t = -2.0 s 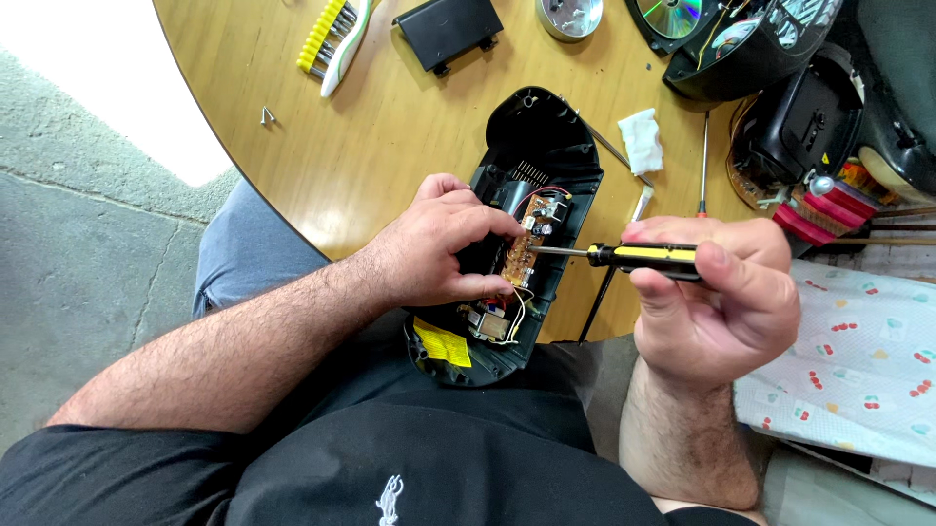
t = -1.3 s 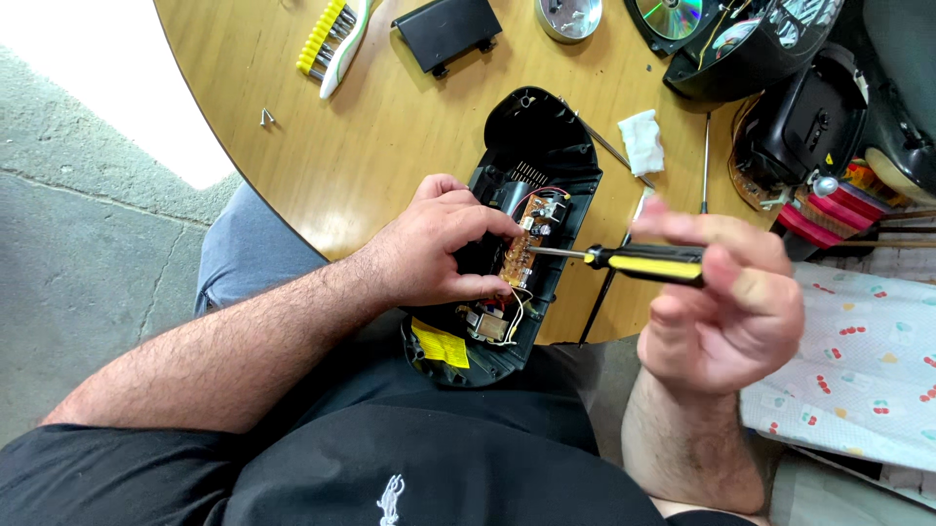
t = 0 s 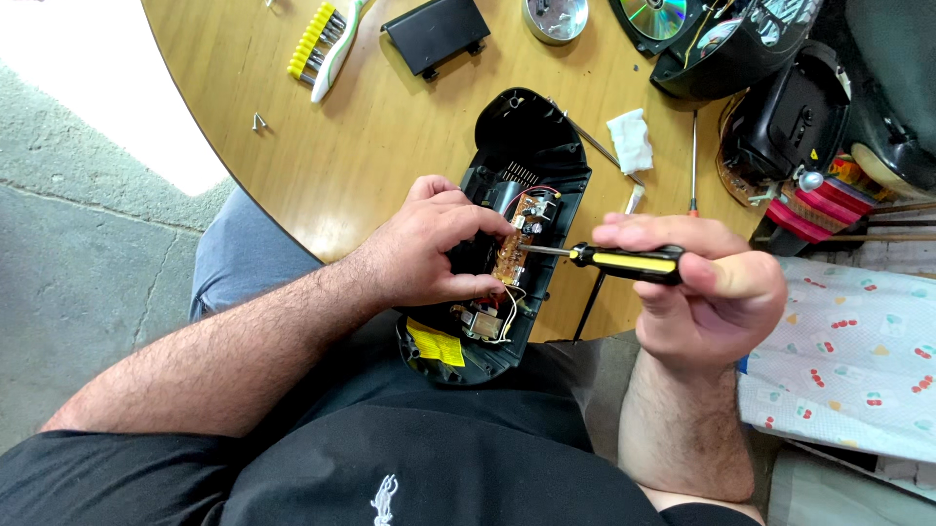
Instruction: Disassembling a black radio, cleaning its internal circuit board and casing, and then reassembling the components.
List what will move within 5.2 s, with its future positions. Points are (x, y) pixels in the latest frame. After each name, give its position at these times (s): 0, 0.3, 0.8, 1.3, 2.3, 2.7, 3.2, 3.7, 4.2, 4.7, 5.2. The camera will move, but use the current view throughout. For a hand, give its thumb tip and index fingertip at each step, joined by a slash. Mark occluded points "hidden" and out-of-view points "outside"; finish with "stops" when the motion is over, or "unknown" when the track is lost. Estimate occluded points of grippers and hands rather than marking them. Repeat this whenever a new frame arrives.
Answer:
right hand: (647, 287)/(686, 262) (636, 259)/(696, 261) (642, 282)/(678, 274) (646, 279)/(686, 267) (633, 285)/(681, 271) (646, 281)/(690, 262) (641, 280)/(689, 266) (633, 275)/(691, 258) (645, 292)/(677, 272) (642, 293)/(680, 274) (619, 292)/(677, 270)

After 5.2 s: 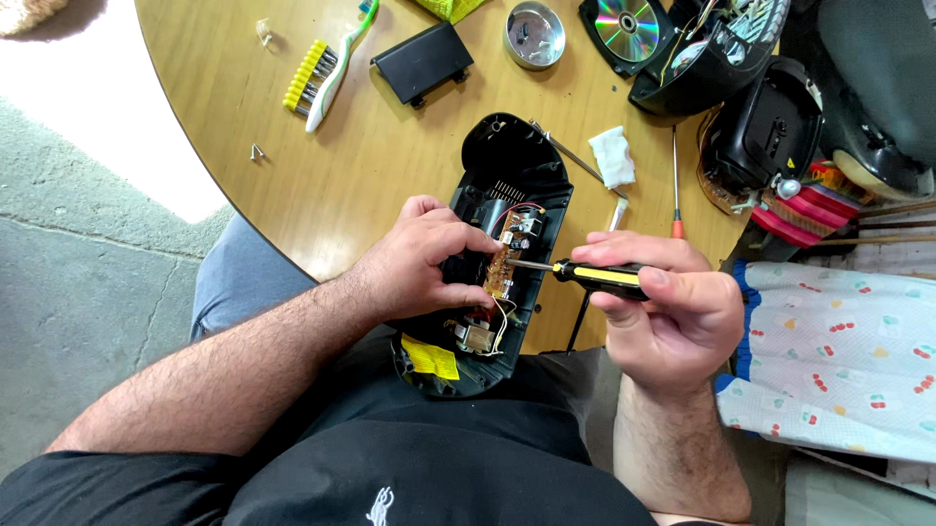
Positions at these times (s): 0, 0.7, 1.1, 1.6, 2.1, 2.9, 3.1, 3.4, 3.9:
black radio casing with circuit board: (490, 254) (491, 256) (495, 255) (503, 269) (515, 264) (512, 260) stops
black and yellow screwdriver: (582, 272) (629, 301) (796, 280) (718, 218) (694, 207) stops
left hand: (490, 312)/(496, 251) (490, 313)/(495, 252) (495, 302)/(498, 243) (505, 310)/(507, 245) (511, 300)/(510, 243) (510, 295)/(504, 256) stops
right hand: (597, 299)/(646, 276) (648, 336)/(713, 325) (805, 310)/(843, 334) (711, 236)/(735, 252) (695, 263)/(707, 279) (547, 309)/(556, 304) (553, 302)/(555, 302) (562, 286)/(569, 277) (558, 281)/(561, 278)

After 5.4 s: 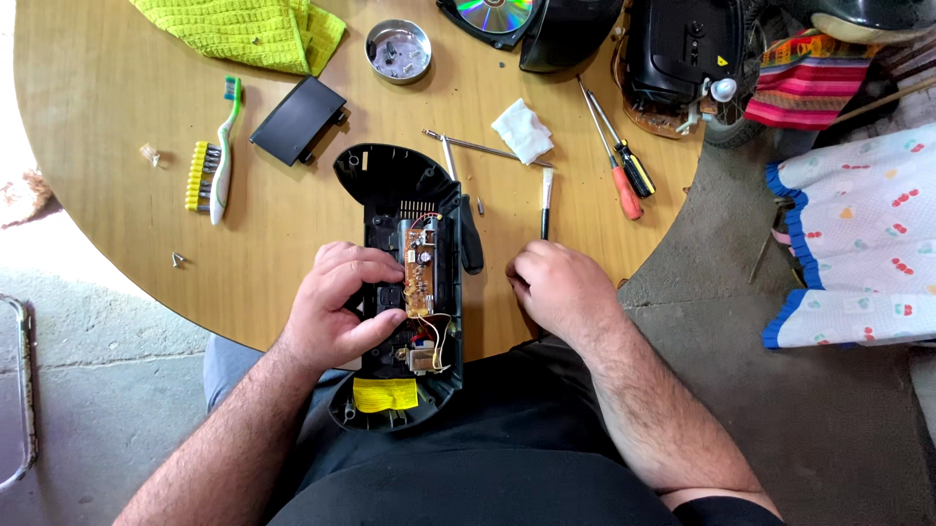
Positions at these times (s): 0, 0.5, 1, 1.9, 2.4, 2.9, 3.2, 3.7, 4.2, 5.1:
black radio casing with circuit board: (404, 288) (407, 290) (404, 290) (404, 283) (415, 276) (434, 285) (425, 296) (392, 295) (386, 285) (418, 325)
white cleaning wipe: (522, 131) (522, 131) (522, 131) (522, 131) (522, 131) (522, 131) (522, 131) (522, 131) (523, 119) (376, 288)
left hand: (408, 313)/(400, 279) (412, 314)/(405, 279) (408, 314)/(402, 279) (368, 270)/(359, 251) (346, 299)/(344, 252) (382, 318)/(372, 254) (381, 352)/(375, 260) (352, 347)/(389, 297) (345, 322)/(384, 297) (386, 345)/(416, 285)
right hand: (513, 283)/(520, 279) (594, 265)/(591, 256) (537, 290)/(533, 289) (513, 262)/(506, 243) (463, 330)/(467, 305) (490, 318)/(485, 289) (481, 326)/(476, 292) (519, 240)/(516, 226) (526, 123)/(528, 116) (380, 302)/(392, 302)

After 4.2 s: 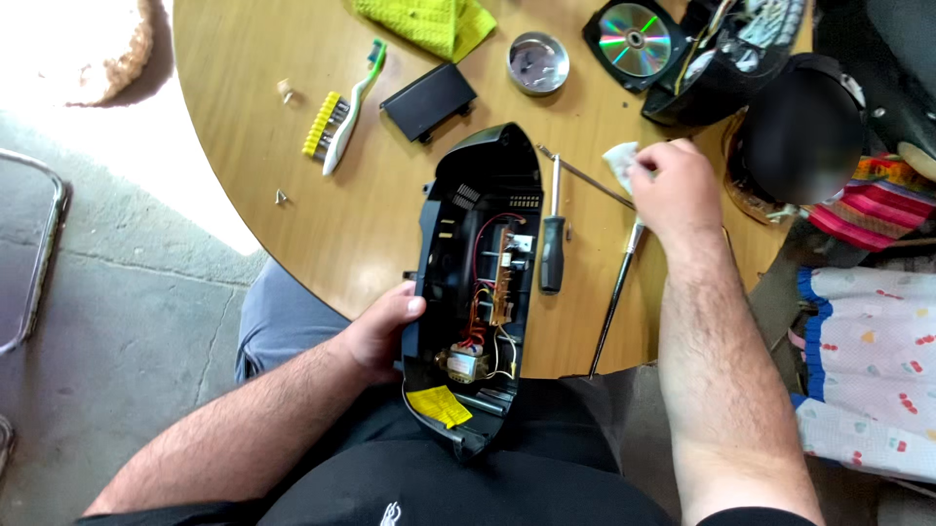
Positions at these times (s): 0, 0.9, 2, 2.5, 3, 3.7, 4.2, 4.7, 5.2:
black radio casing with circuit board: (471, 285) (496, 334) (498, 335) (503, 339) (501, 322) (501, 321) (483, 292) (488, 294) (491, 306)
white cleaning wipe: (626, 164) (481, 291) (501, 249) (505, 257) (476, 291) (480, 344) (741, 311) (494, 293) (461, 264)
left hand: (426, 310)/(462, 295) (466, 345)/(498, 294) (462, 364)/(498, 286) (466, 365)/(499, 293) (450, 350)/(484, 281) (441, 371)/(487, 292) (427, 324)/(482, 311) (431, 323)/(482, 306) (445, 343)/(489, 308)
right hand: (628, 169)/(631, 162) (483, 304)/(492, 307) (516, 249)/(515, 256) (517, 265)/(513, 268) (469, 348)/(465, 340) (514, 364)/(505, 373) (774, 339)/(834, 343) (525, 356)/(516, 326) (449, 369)/(451, 303)

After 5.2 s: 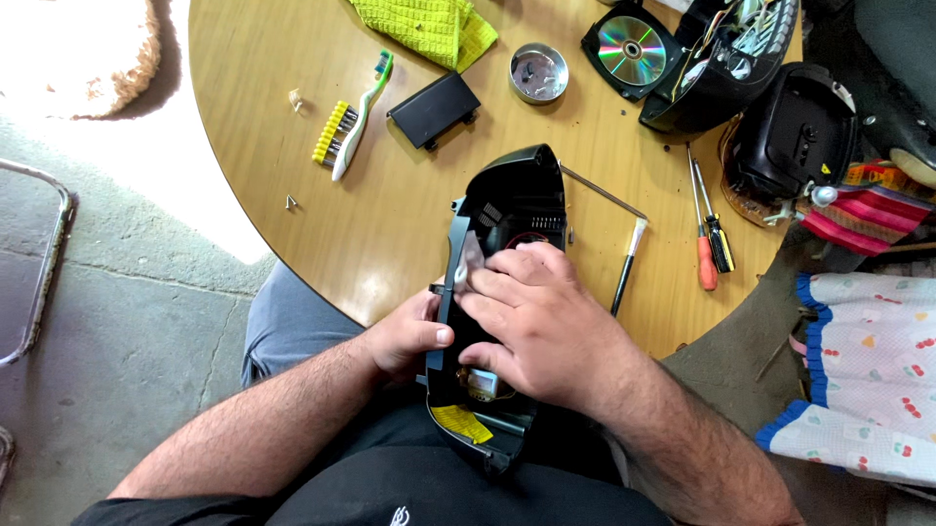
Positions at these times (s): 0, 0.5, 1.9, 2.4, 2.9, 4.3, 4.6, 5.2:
black radio casing with circuit board: (497, 302) (493, 322) (515, 320) (525, 326) (528, 319) (521, 305) (518, 301) (524, 324)
white cleaning wipe: (469, 260) (529, 214) (706, 295) hidden hidden (619, 282) (593, 290) (520, 260)
left hand: (454, 338)/(495, 306) (445, 347)/(493, 296) (486, 387)/(515, 274) (485, 385)/(519, 270) (488, 380)/(528, 268) (496, 368)/(523, 268) (493, 366)/(516, 272) (495, 375)/(525, 270)
right hand: (457, 362)/(459, 299) (505, 295)/(517, 240) (688, 328)/(702, 326) (509, 277)/(508, 252) (507, 277)/(520, 242) (657, 276)/(672, 257) (629, 311)/(635, 269) (507, 281)/(515, 245)

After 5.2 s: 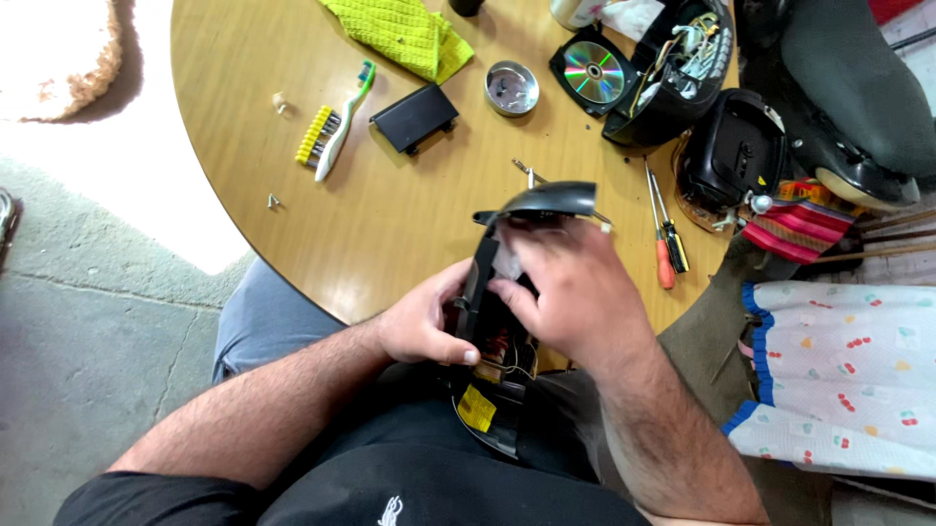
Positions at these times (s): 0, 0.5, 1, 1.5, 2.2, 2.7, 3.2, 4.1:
black radio casing with circuit board: (507, 319) (509, 311) (494, 270) (486, 270) (489, 263) (498, 263) (474, 258) (476, 274)
white cleaning wipe: (506, 254) (505, 239) (541, 237) (730, 324) (571, 336) (451, 332) (717, 267) (525, 311)
left hand: (482, 366)/(507, 269) (486, 364)/(510, 269) (457, 302)/(490, 275) (431, 289)/(474, 290) (441, 288)/(481, 284) (450, 294)/(472, 281) (425, 280)/(469, 271) (413, 292)/(458, 283)
right hand: (494, 274)/(501, 241) (506, 243)/(511, 249) (564, 257)/(555, 250) (710, 340)/(744, 332) (601, 381)/(618, 338) (469, 327)/(465, 334) (734, 306)/(733, 281) (539, 331)/(530, 322)

